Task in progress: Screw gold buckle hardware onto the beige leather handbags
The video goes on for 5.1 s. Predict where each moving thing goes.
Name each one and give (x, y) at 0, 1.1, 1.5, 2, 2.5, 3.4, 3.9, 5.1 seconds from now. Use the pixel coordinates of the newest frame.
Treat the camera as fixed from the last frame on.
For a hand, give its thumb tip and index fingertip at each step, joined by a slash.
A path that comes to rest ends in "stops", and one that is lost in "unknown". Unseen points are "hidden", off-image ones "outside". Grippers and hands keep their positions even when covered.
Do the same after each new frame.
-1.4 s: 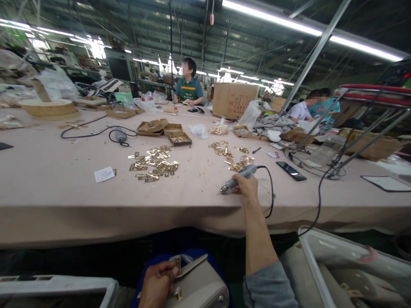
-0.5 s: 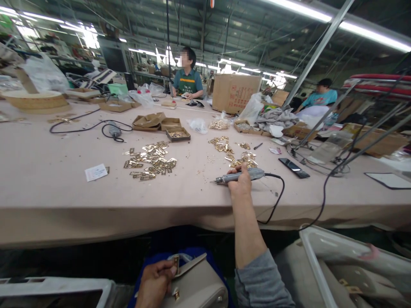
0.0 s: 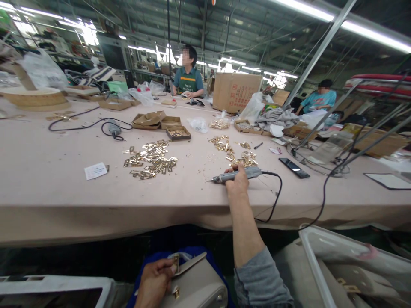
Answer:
grey corded electric screwdriver: (238, 175) (241, 178) (241, 178) (241, 202) (205, 238) (186, 252) (203, 246) (238, 177)
beige leather handbag: (195, 284) (195, 288) (194, 288) (186, 300) outside outside outside (195, 287)
left hand: (178, 265)/(177, 269) (178, 267)/(178, 268) (177, 267)/(177, 270) (178, 268)/(178, 268) (177, 269)/(177, 268) (175, 274)/(177, 274) (174, 274)/(176, 282) (177, 266)/(179, 269)
right hand: (243, 161)/(240, 168) (247, 161)/(244, 170) (246, 163)/(243, 169) (235, 188)/(237, 193) (192, 230)/(196, 231) (164, 259)/(169, 262) (186, 248)/(189, 247) (237, 166)/(241, 171)

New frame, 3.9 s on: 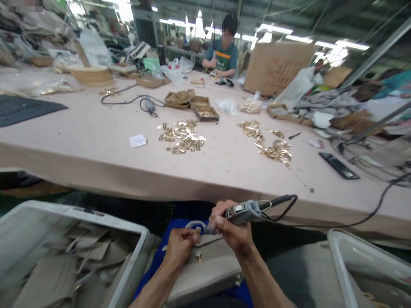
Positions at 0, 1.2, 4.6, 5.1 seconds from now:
grey corded electric screwdriver: (235, 216) (271, 162) (225, 221) (207, 228)
beige leather handbag: (204, 268) (216, 247) (201, 263) (203, 268)
left hand: (199, 233)/(200, 239) (202, 227)/(203, 230) (198, 229)/(197, 232) unknown
right hand: (219, 213)/(221, 213) (272, 149)/(275, 156) (213, 213)/(215, 213) (186, 241)/(189, 240)

